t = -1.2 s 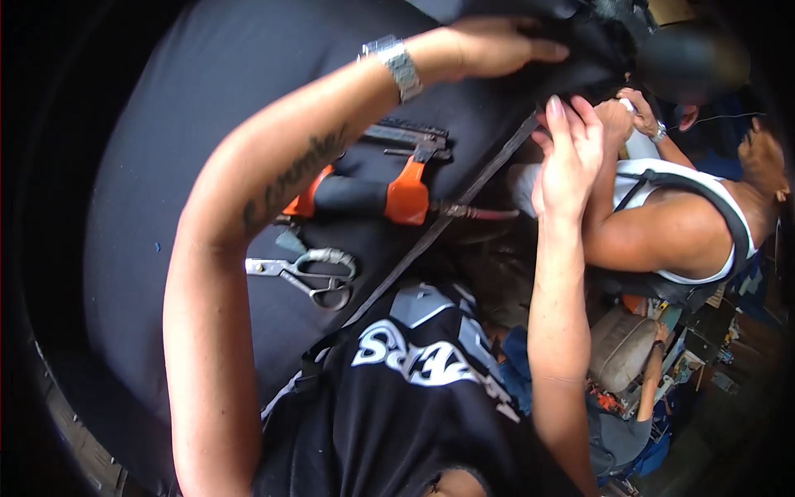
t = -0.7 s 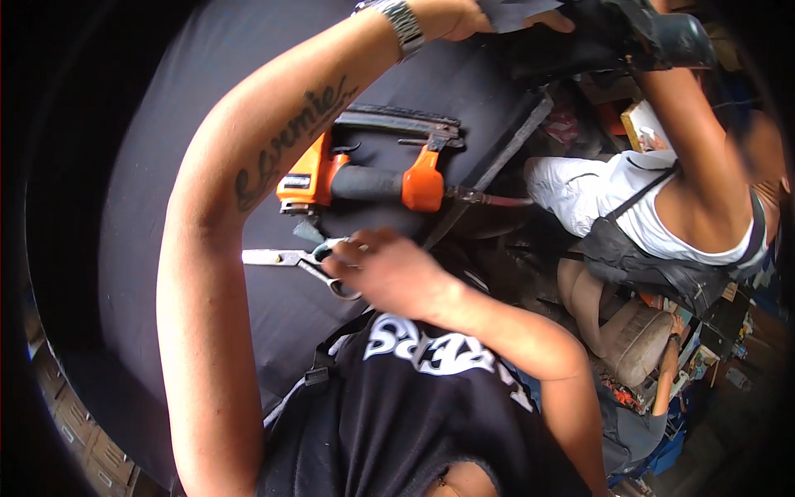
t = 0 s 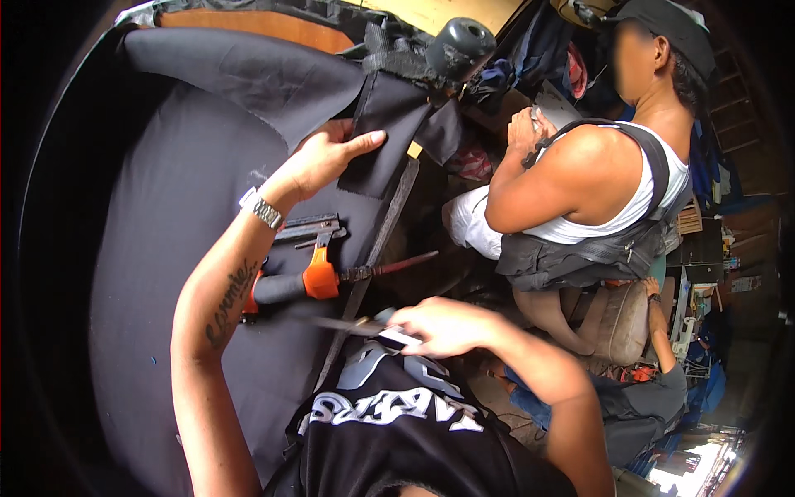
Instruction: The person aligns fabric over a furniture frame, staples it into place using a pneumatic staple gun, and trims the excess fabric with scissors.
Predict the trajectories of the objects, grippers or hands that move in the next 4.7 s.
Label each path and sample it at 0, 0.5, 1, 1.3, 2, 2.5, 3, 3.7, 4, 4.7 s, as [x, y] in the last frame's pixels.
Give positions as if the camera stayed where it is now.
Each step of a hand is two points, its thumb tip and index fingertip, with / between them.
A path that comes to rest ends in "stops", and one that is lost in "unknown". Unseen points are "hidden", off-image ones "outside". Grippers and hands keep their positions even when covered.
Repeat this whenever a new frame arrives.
large metal scissors: [370, 329] [494, 173] [476, 149] [469, 142] [272, 341] [285, 338] stops
black upholstery fabric panel: [292, 87] [283, 77] [284, 80] [287, 74] [281, 82] [415, 123] [433, 136] [433, 130] [367, 125] [321, 107]
small black fabric scrap: [379, 162] [378, 171] [375, 178] [372, 177] [166, 358] stops
left hand: [386, 135]/[375, 147] [388, 142]/[388, 152] [386, 150]/[382, 158] [388, 143]/[388, 151] [155, 327]/[140, 296] [373, 103]/[393, 82] [405, 92]/[397, 79] [392, 105]/[407, 100] [391, 123]/[401, 112] [382, 104]/[378, 96]
right hand: [408, 350]/[402, 329] [525, 238]/[515, 204] [510, 209]/[507, 177] [500, 201]/[498, 170] [298, 342]/[297, 329] [383, 214]/[384, 200] [423, 148]/[422, 130] [421, 145]/[436, 133] [419, 136]/[439, 125] [400, 118]/[421, 113]

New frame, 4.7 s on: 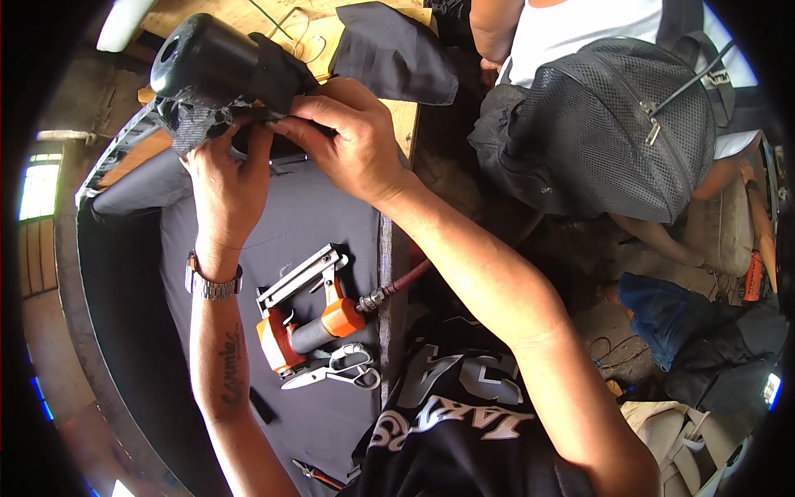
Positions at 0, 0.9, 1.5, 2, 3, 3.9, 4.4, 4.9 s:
black upholstery fabric panel: [267, 139] [328, 125] [338, 112] [346, 108] [319, 97] [363, 60] [363, 55] hidden
left hand: [263, 126]/[260, 118] [250, 119]/[255, 101] [259, 144]/[248, 134] [261, 115]/[249, 104] [242, 104]/[233, 97] [275, 29]/[266, 27] [252, 34]/[242, 34] unknown
right hand: [280, 129]/[294, 106] [317, 108]/[284, 96] [303, 96]/[298, 91] [316, 120]/[293, 102] [309, 83]/[279, 42] [329, 259]/[304, 213] [332, 106]/[283, 28] [337, 377]/[314, 362]

